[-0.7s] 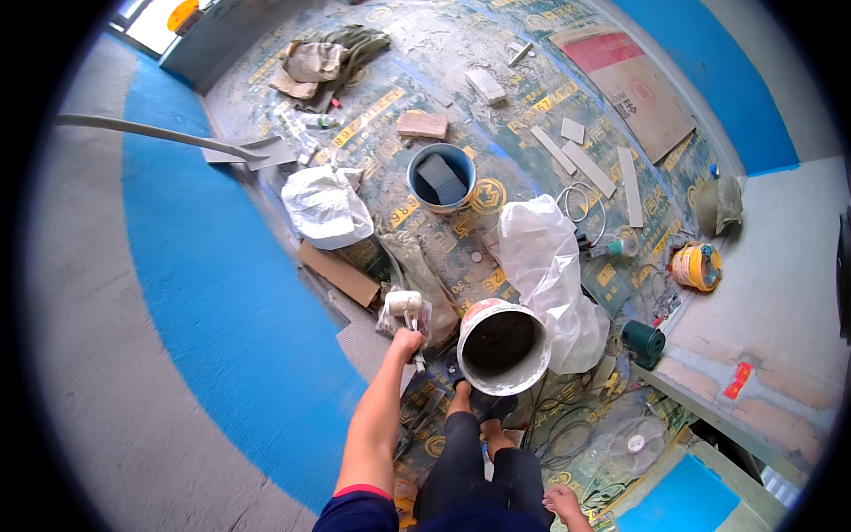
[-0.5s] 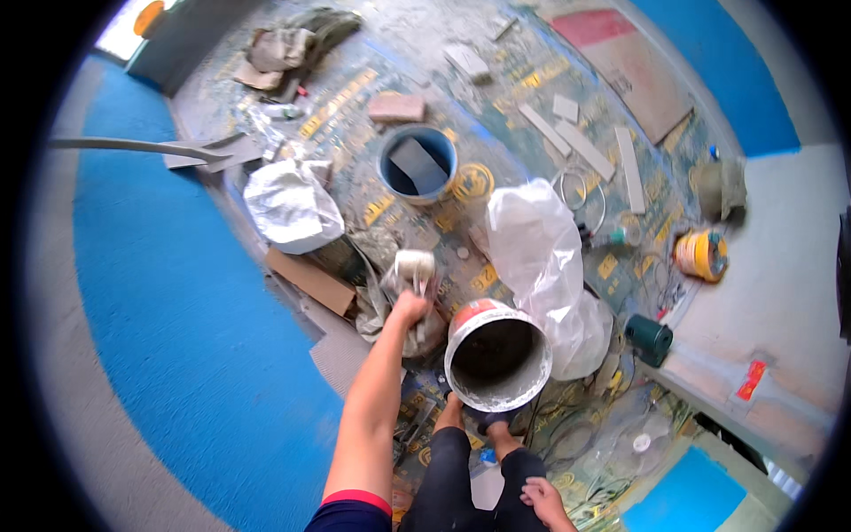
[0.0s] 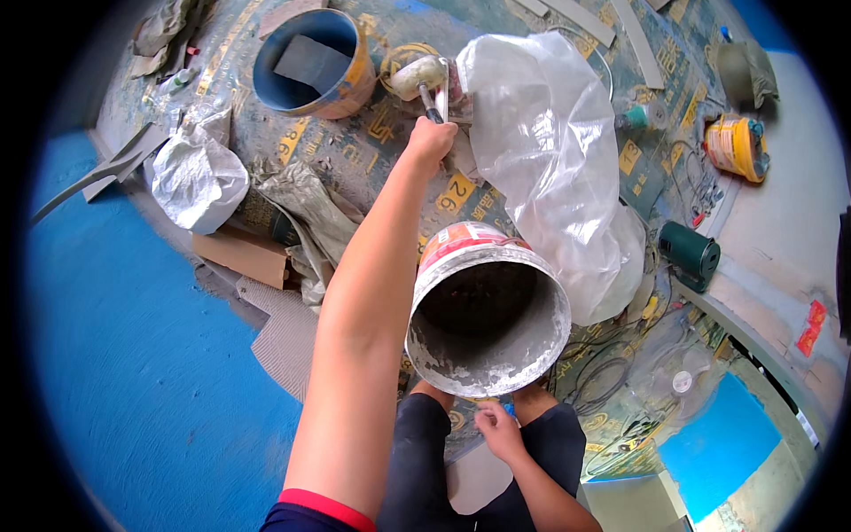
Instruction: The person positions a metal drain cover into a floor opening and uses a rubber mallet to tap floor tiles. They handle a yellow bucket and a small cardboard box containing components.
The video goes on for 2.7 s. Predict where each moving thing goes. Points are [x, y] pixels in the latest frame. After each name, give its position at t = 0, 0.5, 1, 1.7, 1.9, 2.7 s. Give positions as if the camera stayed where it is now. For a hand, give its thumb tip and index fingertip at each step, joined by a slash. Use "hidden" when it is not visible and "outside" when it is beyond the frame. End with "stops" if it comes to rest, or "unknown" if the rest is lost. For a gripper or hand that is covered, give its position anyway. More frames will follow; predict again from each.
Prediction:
white rubber mallet bunched with a small plastic bag: [427, 86] [455, 109] [455, 109] [455, 109] [455, 109] hidden
left hand: [454, 138]/[443, 142] [379, 276]/[376, 293] [406, 454]/[397, 447] [443, 470]/[430, 463] [533, 452]/[517, 446] [660, 438]/[657, 429]
right hand: [478, 418]/[480, 410] [465, 431]/[463, 432] [556, 458]/[552, 455] [518, 489]/[512, 480] [532, 497]/[523, 488] [525, 507]/[524, 510]

